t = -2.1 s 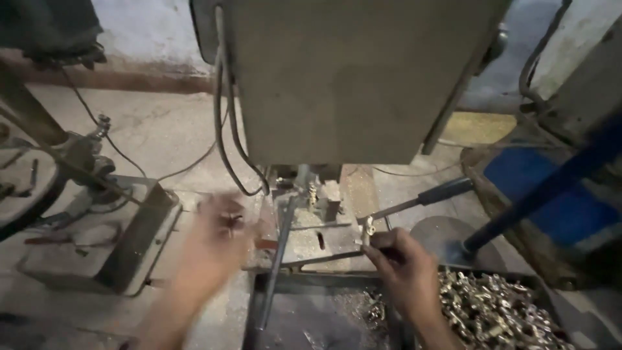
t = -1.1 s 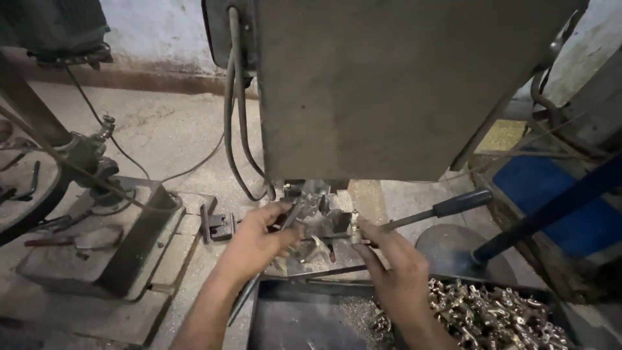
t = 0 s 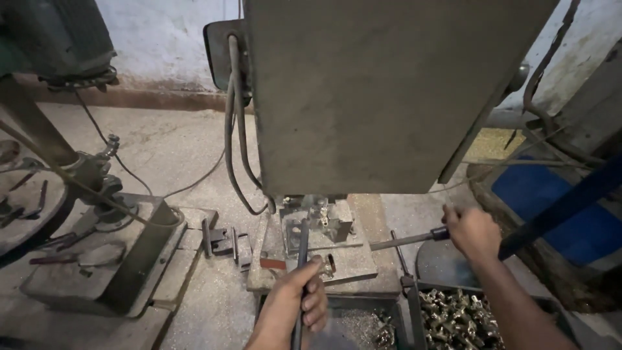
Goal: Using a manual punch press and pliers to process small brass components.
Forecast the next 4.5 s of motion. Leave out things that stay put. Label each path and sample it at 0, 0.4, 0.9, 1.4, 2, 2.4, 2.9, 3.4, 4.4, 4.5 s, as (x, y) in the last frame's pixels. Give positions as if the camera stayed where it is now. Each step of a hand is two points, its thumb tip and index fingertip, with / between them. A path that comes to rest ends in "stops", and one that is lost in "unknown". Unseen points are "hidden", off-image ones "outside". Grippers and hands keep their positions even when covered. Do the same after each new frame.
steel clamp lever rod: (300, 287) (301, 281) (295, 277) (263, 268) (278, 274) (268, 269) (291, 270) (299, 280) (302, 278) (295, 278)
press handle with dark grip: (434, 234) (435, 246) (433, 220) (433, 220) (433, 220) (433, 220) (433, 220) (433, 230) (433, 213) (433, 213)
small brass component: hidden hidden hidden hidden (355, 254) (320, 217) (325, 210) stops
left hand: (315, 259)/(308, 287) (317, 257)/(313, 283) (321, 261)/(315, 249) (291, 258)/(290, 244) (298, 263)/(296, 247) (295, 263)/(297, 250) (318, 266)/(312, 279) (314, 254)/(311, 281) (324, 269)/(321, 287) (315, 270)/(309, 284)
right hand: (446, 206)/(453, 214) (446, 223)/(450, 235) (484, 251)/(483, 247) (468, 338)/(468, 326) (361, 274)/(363, 250) (318, 247)/(316, 236) (325, 237)/(334, 231) (453, 201)/(455, 203) (452, 292)/(453, 289) (441, 313)/(443, 302)

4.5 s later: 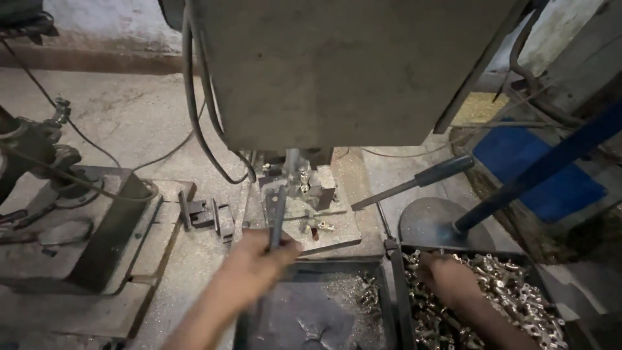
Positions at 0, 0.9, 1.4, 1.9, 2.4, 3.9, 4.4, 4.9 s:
steel clamp lever rod: (271, 253) (246, 242) (280, 256) (276, 254) (274, 258) (237, 240) (251, 250) (277, 254)
press handle with dark grip: (418, 181) (418, 181) (415, 189) (412, 208) (409, 184) stops
left hand: (293, 244)/(287, 259) (270, 237)/(266, 245) (299, 231)/(296, 260) (294, 230)/(292, 259) (296, 240)/(294, 264) (259, 238)/(258, 237) (274, 248)/(274, 251) (303, 244)/(299, 262)
right hand: (419, 280)/(422, 269) (305, 216)/(295, 202) (434, 150)/(435, 157) (426, 181)/(425, 196) (440, 214)/(438, 220) (302, 224)/(305, 214) (300, 217)/(294, 208) (304, 206)/(308, 200)

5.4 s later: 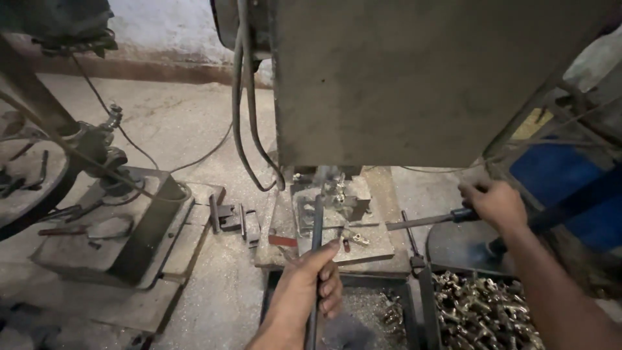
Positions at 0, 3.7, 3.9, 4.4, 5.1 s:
steel clamp lever rod: (315, 264) (251, 240) (251, 240) (299, 250) (296, 250)
press handle with dark grip: (454, 216) (460, 190) stops
left hand: (334, 245)/(322, 275) (253, 184)/(261, 195) (240, 194)/(238, 211) (329, 247)/(318, 230) (315, 249)/(313, 229)
right hand: (463, 187)/(472, 191) (366, 294)/(360, 288) (423, 282)/(418, 273) (483, 292)/(480, 285) (359, 243)/(351, 221)

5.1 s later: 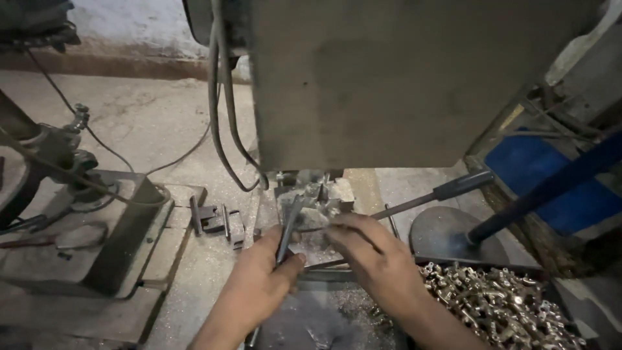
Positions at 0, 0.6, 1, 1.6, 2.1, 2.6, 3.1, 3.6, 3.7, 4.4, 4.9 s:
steel clamp lever rod: (279, 261) (299, 263) (294, 264) (298, 263) (298, 251) (298, 250) (298, 250) (295, 243) (296, 245) (298, 242) (295, 261)
small brass component: (328, 214) (319, 188) stops
left hand: (297, 260)/(295, 239) (317, 304)/(311, 292) (236, 206)/(243, 213) (235, 194)/(239, 192) (270, 164)/(279, 162) (273, 158)/(277, 154) (273, 160)/(266, 151) (261, 177)/(265, 174) (266, 180)/(270, 176) (261, 145)/(270, 134) (277, 157)/(279, 156)
right hand: (340, 252)/(331, 231) (320, 267)/(299, 237) (313, 285)/(288, 251) (311, 292)/(289, 252) (313, 287)/(290, 255) (310, 278)/(291, 254) (308, 280)/(293, 256) (307, 278)/(290, 259) (307, 279)/(290, 261) (301, 273)/(294, 260) (309, 294)/(289, 270)

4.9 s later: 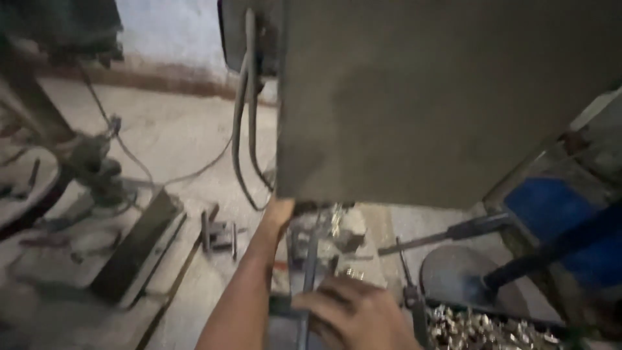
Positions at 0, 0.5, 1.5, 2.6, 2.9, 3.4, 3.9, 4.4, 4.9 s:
steel clamp lever rod: (307, 290) (303, 295) (314, 288) (270, 285) (292, 289) (310, 294) (308, 294) (273, 278) (272, 280)
press handle with dark grip: (449, 233) (449, 233) (451, 248) (452, 236) (452, 236) (450, 247) (449, 253) (460, 238) (460, 238)
small brass component: hidden hidden hidden (368, 290) (337, 221) (338, 285) stops
left hand: (296, 178)/(298, 176) (311, 273)/(324, 298) (322, 271)/(321, 301) (294, 283)/(291, 277) (321, 294)/(316, 304) (324, 271)/(317, 310) (324, 272)/(318, 308) (305, 285)/(298, 290) (293, 282)/(290, 280)
right hand: (319, 329)/(301, 300) (363, 304)/(352, 276) (471, 220)/(475, 232) (382, 293)/(384, 277) (339, 239)/(346, 228) (465, 223)/(468, 233) (475, 226)/(473, 238) outside/(448, 341) (444, 340)/(435, 319)

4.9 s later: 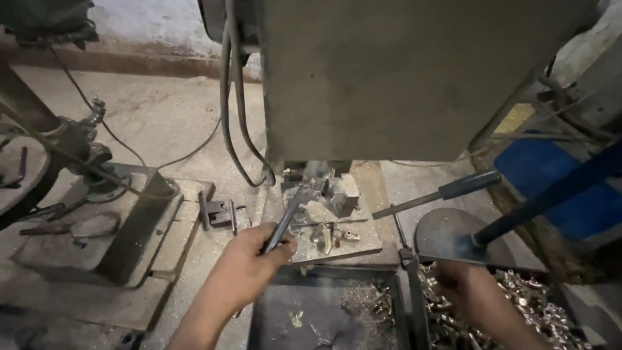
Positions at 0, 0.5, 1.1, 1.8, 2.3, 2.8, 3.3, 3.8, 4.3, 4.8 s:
steel clamp lever rod: (268, 248) (292, 254) (306, 259) (305, 260) (265, 244) (273, 245) (308, 259) (307, 260) (311, 259) (265, 245)
press handle with dark grip: (441, 192) (441, 192) (439, 206) (442, 198) (442, 198) (442, 198) (442, 196) (436, 221) (443, 195) (443, 195)
small brass component: hidden hidden hidden hidden hidden (330, 198) (333, 184) stops
left hand: (288, 248)/(286, 247) (325, 255)/(315, 274) (321, 242)/(319, 274) (325, 250)/(324, 272) (283, 246)/(279, 241) (290, 248)/(283, 244) (324, 244)/(318, 276) (324, 243)/(317, 275) (329, 253)/(325, 280) (286, 244)/(283, 257)
right hand: (434, 293)/(425, 275) (330, 204)/(339, 196) (456, 183)/(458, 193) (487, 203)/(478, 211) (450, 318)/(445, 305) (339, 219)/(338, 204) (460, 169)/(461, 171) (455, 198)/(453, 213) (460, 279)/(461, 275) (439, 294)/(435, 278)

